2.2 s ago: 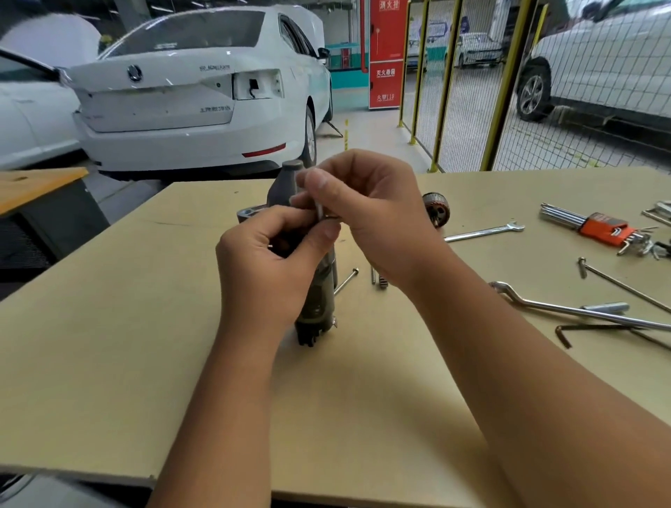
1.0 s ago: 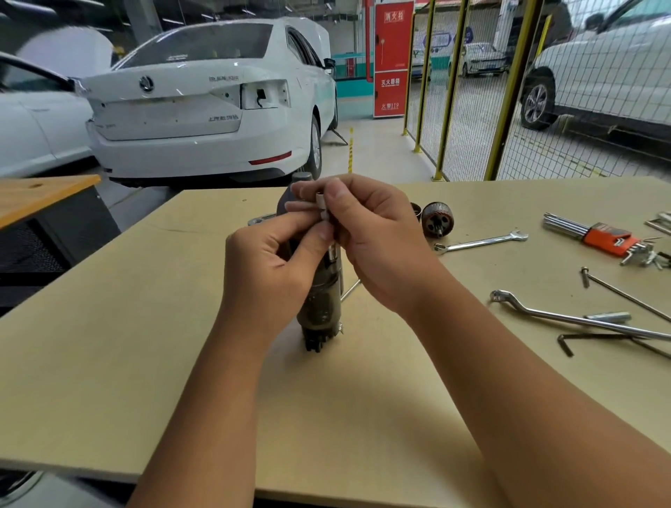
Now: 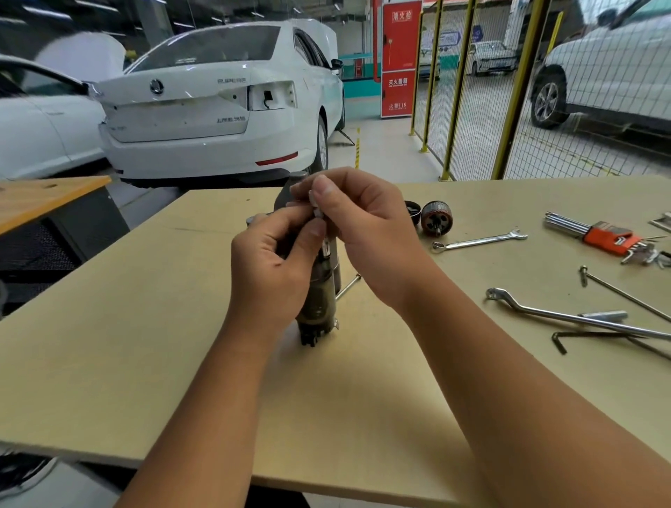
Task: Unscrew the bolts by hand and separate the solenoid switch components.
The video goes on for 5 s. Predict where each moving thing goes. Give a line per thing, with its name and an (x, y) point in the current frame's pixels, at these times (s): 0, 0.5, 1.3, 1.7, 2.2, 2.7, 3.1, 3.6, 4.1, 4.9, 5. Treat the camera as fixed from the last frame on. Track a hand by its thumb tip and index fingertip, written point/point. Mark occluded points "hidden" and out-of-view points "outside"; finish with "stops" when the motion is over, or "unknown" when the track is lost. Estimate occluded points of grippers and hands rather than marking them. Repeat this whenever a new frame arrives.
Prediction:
chrome socket with extension bar: (325, 239) (327, 247) (323, 226) (325, 237) (320, 219) (330, 252) (327, 252) (323, 225) (319, 229) (315, 220) (322, 244)
left hand: (320, 222)/(331, 210) (325, 227)/(321, 206) (317, 221)/(330, 210) (317, 219)/(324, 205) (324, 226)/(326, 216) (330, 224)/(330, 205) (323, 229)/(325, 211) (285, 213)/(279, 201) (285, 215)/(287, 194) (339, 234)/(339, 222) (334, 224)/(339, 217)
right hand: (321, 188)/(305, 196) (315, 195)/(312, 192) (322, 189)/(302, 195) (321, 190)/(307, 193) (320, 191)/(313, 201) (310, 198)/(300, 198) (314, 191)/(302, 204) (321, 185)/(309, 198) (311, 190)/(291, 197) (293, 200)/(319, 198) (305, 198)/(314, 196)

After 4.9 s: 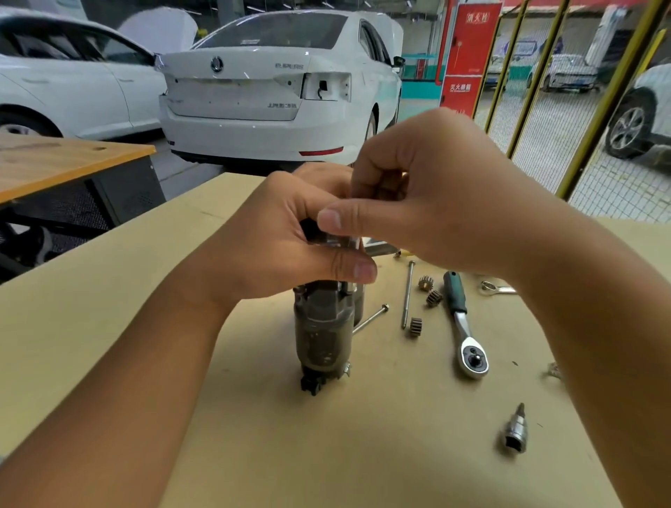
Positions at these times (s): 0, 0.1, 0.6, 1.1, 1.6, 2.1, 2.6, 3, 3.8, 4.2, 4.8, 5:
chrome socket with extension bar: (344, 245) (348, 277) (353, 248) (351, 277) (350, 240) (347, 279) (346, 278) (348, 278) (346, 281) (346, 282) (348, 242) (349, 286)
left hand: (373, 268)/(375, 250) (369, 252)/(376, 243) (364, 259)/(370, 250) (373, 251)/(381, 248) (360, 251)/(352, 251) (355, 253)/(358, 236) (361, 250)/(371, 239) (362, 248)/(367, 227) (365, 251)/(374, 235) (367, 250)/(374, 218) (362, 252)/(374, 246) (367, 261)/(368, 242)
right hand: (319, 216)/(355, 216) (336, 214)/(349, 212) (336, 214)/(352, 224) (354, 222)/(341, 215) (346, 204)/(338, 215) (324, 208)/(338, 211) (328, 209)/(336, 205) (332, 217)/(338, 212) (317, 219)/(342, 215) (330, 211)/(340, 205) (353, 209)/(334, 208) (325, 212)/(345, 212)

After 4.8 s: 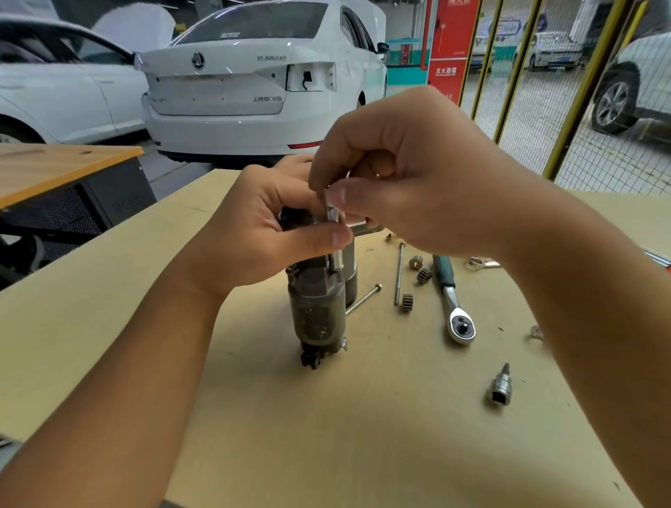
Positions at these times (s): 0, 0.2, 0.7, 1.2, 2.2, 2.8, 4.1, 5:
chrome socket with extension bar: (334, 223) (338, 264) (336, 222) (335, 223) (336, 217) (329, 254) (338, 254) (336, 228)
left hand: (349, 232)/(360, 226) (354, 240)/(354, 223) (343, 228)/(354, 224) (344, 231)/(347, 221) (344, 225)/(346, 230) (343, 227)/(342, 212) (346, 231)/(362, 220) (353, 240)/(361, 234)
right hand: (337, 192)/(320, 192) (312, 196)/(330, 195) (335, 196)/(316, 183) (323, 187)/(317, 178) (335, 195)/(318, 185) (315, 197)/(330, 191) (334, 207)/(322, 194) (321, 204)/(324, 189)

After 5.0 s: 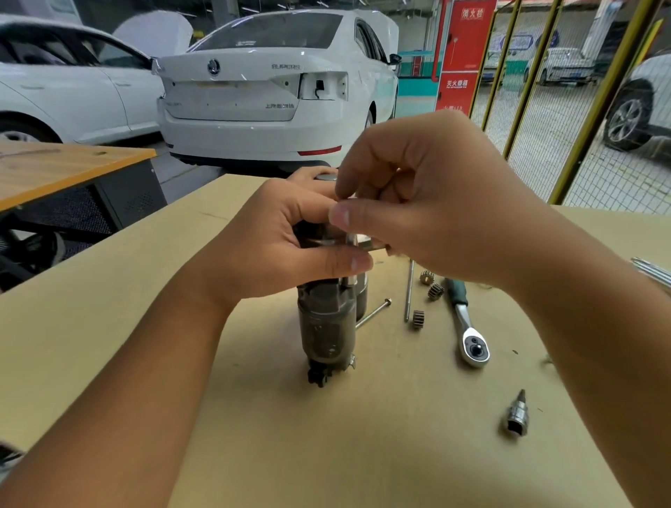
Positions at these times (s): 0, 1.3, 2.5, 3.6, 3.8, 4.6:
chrome socket with extension bar: (351, 244) (353, 268) (349, 279) (351, 276) (354, 239) (355, 236)
left hand: (368, 257)/(377, 251) (358, 240)/(365, 240) (368, 254)/(371, 243) (362, 252)/(374, 235) (356, 251)/(368, 246) (366, 245)/(379, 237)
right hand: (337, 219)/(341, 205) (352, 220)/(340, 214) (329, 212)/(341, 207) (333, 205)/(336, 204) (359, 212)/(327, 197) (354, 215)/(330, 215)

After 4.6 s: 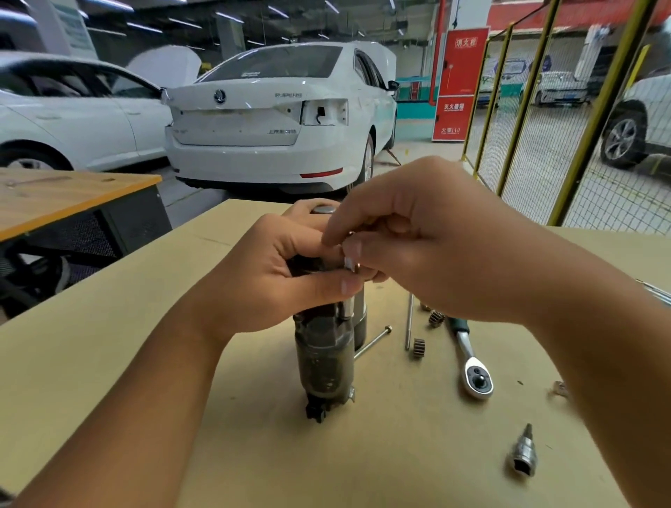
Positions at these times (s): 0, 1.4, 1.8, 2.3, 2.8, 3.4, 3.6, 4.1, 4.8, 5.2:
chrome socket with extension bar: (350, 269) (349, 306) (346, 275) (346, 309) (350, 276) (349, 310) (349, 307) (350, 276) (350, 273) (347, 306)
left hand: (361, 277)/(374, 269) (361, 279)/(372, 264) (359, 284)/(372, 273) (357, 282)/(363, 269) (360, 281)/(368, 267) (359, 281)/(356, 281) (360, 278)/(372, 270) (359, 284)/(375, 271) (355, 278)/(358, 275) (355, 277)/(358, 274)
right hand: (349, 248)/(325, 249) (335, 250)/(327, 252) (348, 241)/(327, 246) (330, 246)/(332, 243) (332, 241)/(325, 239) (333, 246)/(326, 243) (334, 248)/(326, 236) (347, 250)/(322, 237) (347, 246)/(328, 238) (346, 249)/(330, 245)

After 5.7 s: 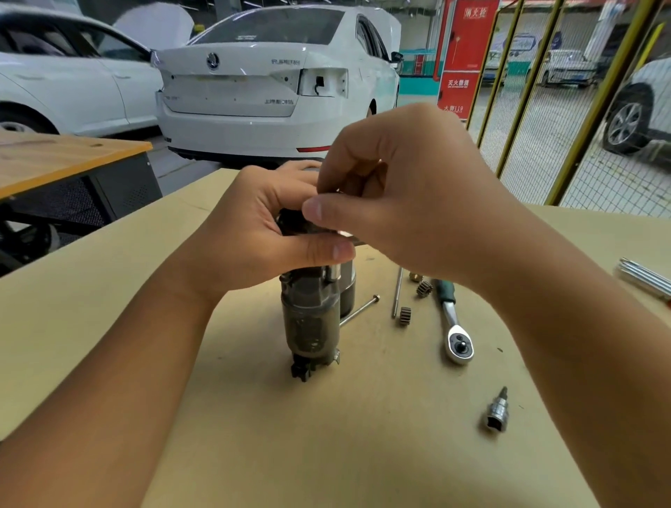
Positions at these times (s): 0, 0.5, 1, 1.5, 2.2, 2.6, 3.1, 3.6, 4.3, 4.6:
chrome socket with extension bar: (333, 270) (335, 267) (334, 274) (336, 271) (335, 239) (334, 238) (335, 232) (334, 236) (335, 230) (333, 230)
left hand: (350, 243)/(353, 228) (345, 241)/(348, 237) (350, 246)/(355, 233) (350, 242)/(355, 235) (352, 258)/(345, 251) (353, 252)/(367, 238) (349, 245)/(358, 245) (351, 251)/(351, 238) (343, 239)/(345, 237) (343, 244)/(352, 241)
right hand: (310, 210)/(321, 204) (323, 213)/(311, 206) (313, 212)/(318, 197) (322, 206)/(322, 197) (319, 211)/(330, 200) (324, 212)/(328, 200) (340, 211)/(323, 197) (321, 201)/(325, 196) (333, 203)/(316, 190) (330, 203)/(315, 194)

